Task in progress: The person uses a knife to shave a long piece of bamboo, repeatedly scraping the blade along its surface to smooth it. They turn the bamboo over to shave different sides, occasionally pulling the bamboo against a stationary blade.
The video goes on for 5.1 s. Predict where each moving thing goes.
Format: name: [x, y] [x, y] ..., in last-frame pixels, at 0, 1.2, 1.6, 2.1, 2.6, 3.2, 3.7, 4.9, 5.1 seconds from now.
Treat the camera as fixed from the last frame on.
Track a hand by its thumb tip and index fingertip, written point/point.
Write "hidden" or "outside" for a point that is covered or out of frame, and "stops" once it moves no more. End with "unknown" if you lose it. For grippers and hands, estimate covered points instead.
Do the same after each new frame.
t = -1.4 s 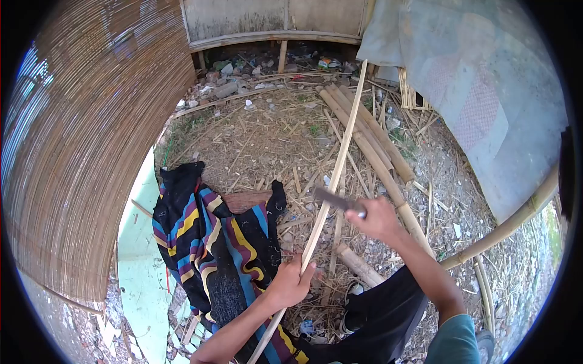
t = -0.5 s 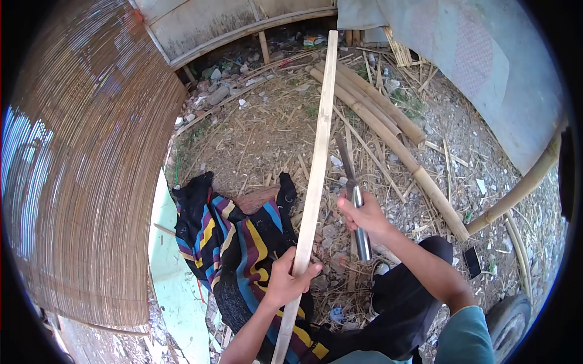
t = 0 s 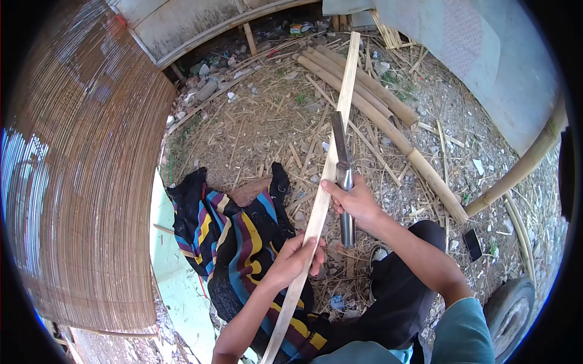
long flat bamboo strip: [324, 193] [286, 185] [323, 183] [333, 201] [348, 226] [359, 274] [362, 265] [354, 258] [315, 268]
knife with metal handle: [344, 175] [319, 224] [360, 166] [352, 185] [381, 196] [376, 267] [403, 212] [412, 215] [363, 240]
left hand: [313, 234]/[322, 242] [294, 238]/[295, 238] [315, 271]/[310, 257] [312, 245]/[321, 240] [337, 252]/[353, 257] [356, 285]/[355, 293] [355, 285]/[353, 292] [346, 278]/[347, 286] [310, 292]/[314, 301]
right hand: [323, 181]/[332, 190] [311, 232]/[330, 214] [343, 164]/[347, 169] [329, 197]/[337, 203] [370, 210]/[388, 192] [365, 273]/[384, 266] [399, 214]/[410, 219] [409, 207]/[408, 222] [355, 242]/[371, 240]

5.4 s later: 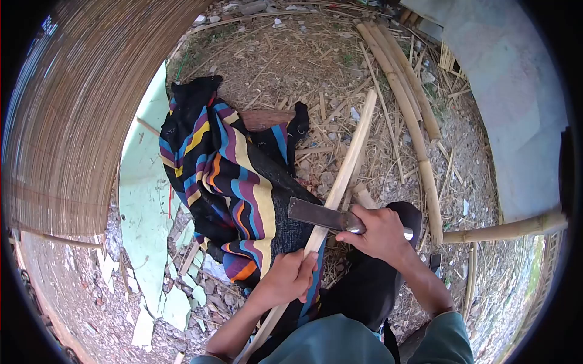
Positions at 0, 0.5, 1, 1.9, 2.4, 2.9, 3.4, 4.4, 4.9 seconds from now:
long flat bamboo strip: [321, 231] [315, 236] [312, 225] [312, 234] [312, 229] [316, 217] [316, 221] [316, 203] [316, 209]
knife with metal handle: [346, 222] [331, 228] [328, 243] [338, 223] [335, 204] [340, 229] [358, 165] [332, 226] [349, 172]
left hand: [315, 253]/[311, 269] [316, 251]/[307, 262] [307, 252]/[302, 259] [312, 256]/[311, 257] [308, 253]/[305, 257] [309, 254]/[304, 261] [308, 259]/[303, 266] [312, 252]/[303, 260] [311, 255]/[300, 267]
right hand: [334, 238]/[355, 216] [320, 236]/[337, 227] [319, 251]/[339, 238] [325, 232]/[352, 220] [325, 219]/[348, 211] [328, 239]/[352, 224] [344, 180]/[364, 177] [322, 228]/[345, 213] [333, 194]/[357, 188]

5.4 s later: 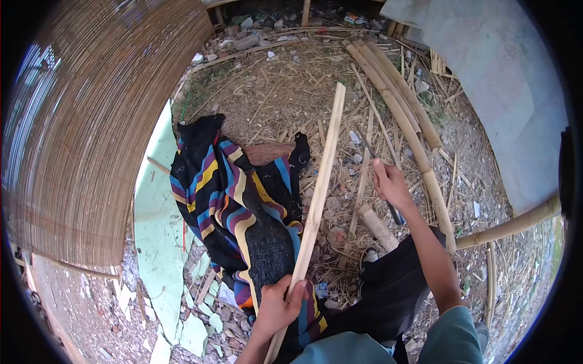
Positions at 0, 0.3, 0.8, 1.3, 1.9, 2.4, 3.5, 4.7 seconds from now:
long flat bamboo strip: [312, 223] [345, 182] [371, 209] [339, 210] [327, 207] [329, 212] [325, 226] [321, 222]
knife with metal handle: [379, 171] [393, 181] [399, 187] [351, 226] [349, 219] [344, 227] [355, 202] [349, 192]
left hand: [302, 282]/[299, 286] [321, 287]/[325, 288] [352, 259]/[352, 254] [325, 222]/[337, 234] [318, 226]/[329, 235] [322, 230]/[328, 253] [329, 242]/[332, 246] [320, 242]/[314, 244]
right hand: [372, 158]/[373, 178] [381, 176]/[372, 185] [380, 193]/[384, 203] [341, 242]/[355, 216] [340, 228]/[355, 219] [332, 235]/[353, 222] [343, 212]/[364, 202] [338, 199]/[358, 193]

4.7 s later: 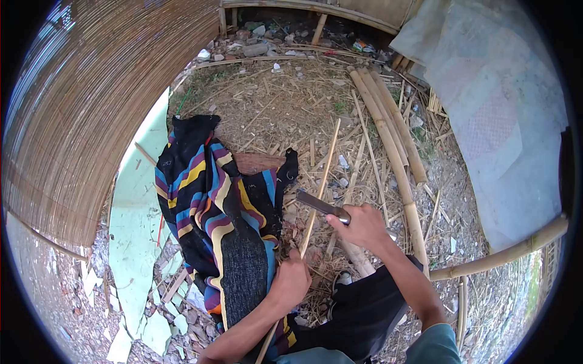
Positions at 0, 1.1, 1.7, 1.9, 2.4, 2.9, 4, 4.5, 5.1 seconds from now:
long flat bamboo strip: [306, 238] [317, 232] [309, 225] [308, 228] [328, 235] [320, 228] [323, 231] [338, 237] [328, 235]
knife with metal handle: [337, 213] [356, 207] [324, 250] [327, 245] [376, 180] [335, 240] [355, 212] [373, 193] [348, 231]
left hand: [302, 258]/[297, 259] [319, 258]/[312, 262] [299, 245]/[309, 255] [300, 247]/[304, 256] [313, 259]/[315, 275] [305, 247]/[313, 266] [309, 260]/[308, 277] [322, 246]/[319, 257] [328, 221]/[331, 238]
right hand: [327, 218]/[346, 215] [350, 210]/[360, 210] [316, 260]/[337, 251] [319, 255]/[341, 244] [373, 178]/[375, 187] [327, 249]/[343, 239] [350, 215]/[359, 221] [361, 193]/[363, 197] [342, 238]/[356, 235]

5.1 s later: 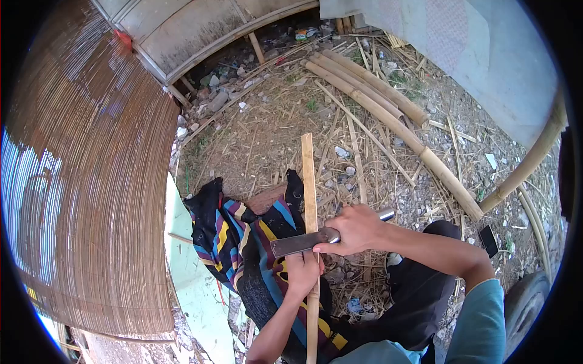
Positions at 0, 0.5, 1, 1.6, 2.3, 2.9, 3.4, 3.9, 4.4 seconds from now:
long flat bamboo strip: [312, 248] [313, 248] [306, 250] [310, 252] [322, 253] [334, 253] [323, 255] [324, 253] [317, 251]
knife with metal handle: [326, 237] [327, 248] [328, 245] [353, 175] [358, 182] [358, 196] [341, 229] [338, 225] [334, 239]
left hand: [305, 236]/[318, 248] [305, 237]/[321, 253] [298, 241]/[315, 255] [300, 248]/[315, 263] [330, 255]/[327, 269] [340, 256]/[341, 262] [314, 248]/[330, 265] [315, 251]/[328, 270] [311, 244]/[318, 262]
right hand: [319, 248]/[341, 234] [319, 262]/[343, 246] [321, 259]/[345, 238] [342, 180]/[367, 179] [346, 190]/[364, 189] [351, 207]/[365, 196] [336, 242]/[353, 225] [331, 236]/[351, 224] [330, 250]/[348, 230]

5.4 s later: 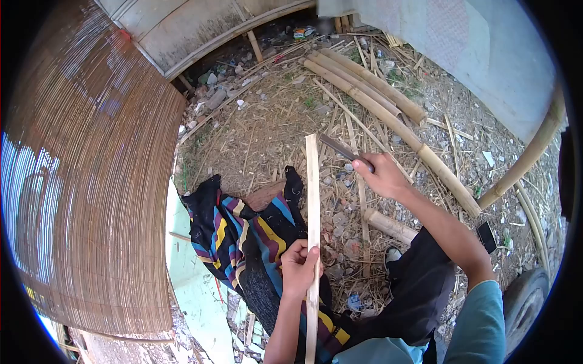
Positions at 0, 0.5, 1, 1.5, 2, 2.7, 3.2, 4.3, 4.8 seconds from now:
long flat bamboo strip: [314, 246] [315, 254] [309, 261] [316, 257] [322, 251] [311, 253] [319, 250] [311, 256] [298, 250]
knife with metal handle: [358, 160] [332, 225] [328, 195] [338, 177] [352, 174] [330, 224] [361, 164] [328, 218] [327, 208]
left hand: [313, 241]/[318, 249] [305, 240]/[315, 261] [302, 240]/[312, 263] [308, 244]/[317, 270] [312, 239]/[324, 261] [300, 239]/[314, 257] [310, 240]/[323, 262] [303, 238]/[316, 257] [287, 202]/[299, 208]
right hand: [352, 159]/[362, 169] [325, 242]/[340, 221] [318, 201]/[334, 195] [326, 185]/[347, 181] [348, 176]/[363, 180] [326, 236]/[342, 215] [355, 164]/[374, 172] [325, 224]/[334, 218] [316, 212]/[326, 207]

